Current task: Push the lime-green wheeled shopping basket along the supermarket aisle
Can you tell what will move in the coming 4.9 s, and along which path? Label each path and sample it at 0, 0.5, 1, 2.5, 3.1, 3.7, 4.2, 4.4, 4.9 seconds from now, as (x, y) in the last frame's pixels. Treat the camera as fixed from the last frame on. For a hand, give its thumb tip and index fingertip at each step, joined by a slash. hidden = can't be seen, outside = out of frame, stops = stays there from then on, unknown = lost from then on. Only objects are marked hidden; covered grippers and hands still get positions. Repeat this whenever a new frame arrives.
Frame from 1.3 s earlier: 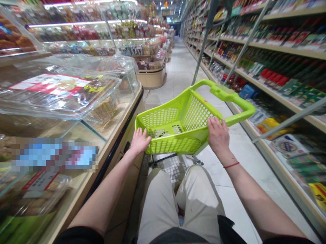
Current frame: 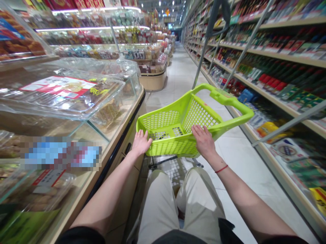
right hand: (199, 137)/(191, 127) (201, 136)/(196, 126) (195, 138)/(188, 130) (187, 140)/(181, 132) (200, 137)/(195, 127) (180, 142)/(174, 133) (187, 140)/(183, 131) (173, 144)/(168, 135) (178, 143)/(172, 134)

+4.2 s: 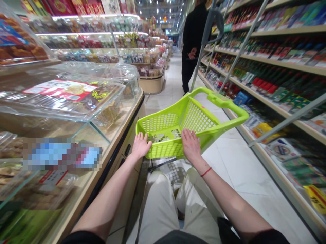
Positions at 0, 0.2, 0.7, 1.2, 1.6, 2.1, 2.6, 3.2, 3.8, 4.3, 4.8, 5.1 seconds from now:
lime-green wheeled shopping basket: (180, 128) (180, 128) (180, 128) (179, 129) (179, 129) (181, 131) (182, 130) (182, 131) stops
right hand: (186, 141)/(181, 131) (172, 144)/(167, 135) (177, 143)/(171, 135) (155, 149)/(150, 140) (175, 146)/(169, 138) (160, 150)/(156, 142) (177, 150)/(169, 141) (160, 156)/(151, 147) (157, 156)/(149, 149) (164, 156)/(154, 149) stops

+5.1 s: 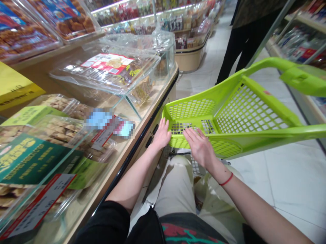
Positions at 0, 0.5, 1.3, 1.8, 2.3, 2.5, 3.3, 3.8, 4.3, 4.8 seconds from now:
crumpled white cleaning cloth: hidden hidden hidden hidden (309, 124) (287, 129) hidden hidden outside outside
left hand: (168, 132)/(168, 120) (167, 132)/(167, 120) (192, 143)/(188, 131) (192, 144)/(188, 131) (191, 144)/(187, 131) (191, 144)/(188, 130) (191, 141)/(189, 130) (191, 140)/(188, 129) (189, 138)/(187, 128) (189, 137)/(186, 128)
right hand: (193, 142)/(184, 132) (235, 143)/(227, 127) (244, 144)/(232, 129) (229, 140)/(219, 127) (302, 124)/(301, 116) (291, 128)/(286, 121) (264, 136)/(255, 126) (253, 134)/(247, 126) (318, 130)/(312, 121) (286, 129)/(275, 123)

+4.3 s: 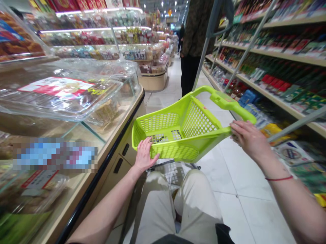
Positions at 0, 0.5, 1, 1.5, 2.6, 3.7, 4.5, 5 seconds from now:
crumpled white cleaning cloth: (233, 131) (241, 126) (249, 120) (250, 122) (242, 128) (223, 136) (241, 126) (231, 127)
left hand: (158, 153)/(154, 144) (157, 153)/(154, 144) (160, 152)/(156, 144) (200, 140)/(208, 132) (193, 141)/(207, 133) stops
right hand: (230, 132)/(227, 127) (216, 134)/(211, 130) (250, 119)/(249, 113) (252, 124)/(262, 114) (235, 130)/(256, 124) (218, 137)/(236, 132) (235, 128)/(251, 123) (226, 127)/(243, 121)

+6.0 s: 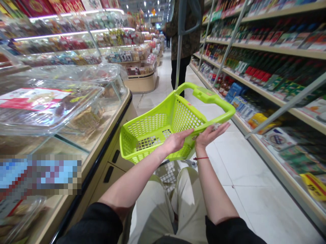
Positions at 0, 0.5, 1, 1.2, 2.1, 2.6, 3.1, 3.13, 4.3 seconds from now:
crumpled white cleaning cloth: (216, 127) (219, 125) (223, 122) (236, 106) (206, 121) (210, 121) (191, 146) (191, 145) (228, 110)
left hand: (182, 140)/(193, 131) (182, 139)/(193, 131) (181, 140)/(193, 131) (182, 140)/(193, 131) (182, 141)/(193, 132) (183, 141)/(194, 133) (200, 153)/(199, 146) (199, 152)/(199, 151) (183, 140)/(183, 135)
right hand: (212, 126)/(226, 122) (213, 129)/(226, 121) (218, 123)/(231, 114) (231, 108)/(239, 99) (207, 123)/(203, 120) (209, 123)/(204, 123) (196, 134)/(189, 134) (196, 134)/(188, 135) (235, 110)/(227, 103)

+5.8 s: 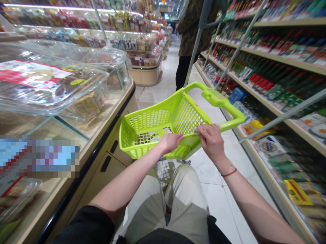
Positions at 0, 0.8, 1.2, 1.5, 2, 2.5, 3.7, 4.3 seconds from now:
crumpled white cleaning cloth: (198, 129) (206, 129) (193, 135) (226, 126) (192, 134) (201, 133) (187, 136) (174, 141)
left hand: (183, 137)/(182, 139) (183, 138)/(181, 138) (183, 138)/(182, 140) (183, 138)/(181, 140) (183, 139)/(181, 139) (157, 145)/(157, 140) (150, 146)/(152, 142) (150, 147)/(152, 143)
right hand: (201, 133)/(195, 128) (208, 130)/(203, 127) (197, 136)/(191, 133) (227, 127)/(222, 124) (194, 135)/(188, 134) (203, 134)/(198, 133) (188, 137)/(183, 136) (176, 141)/(171, 139)

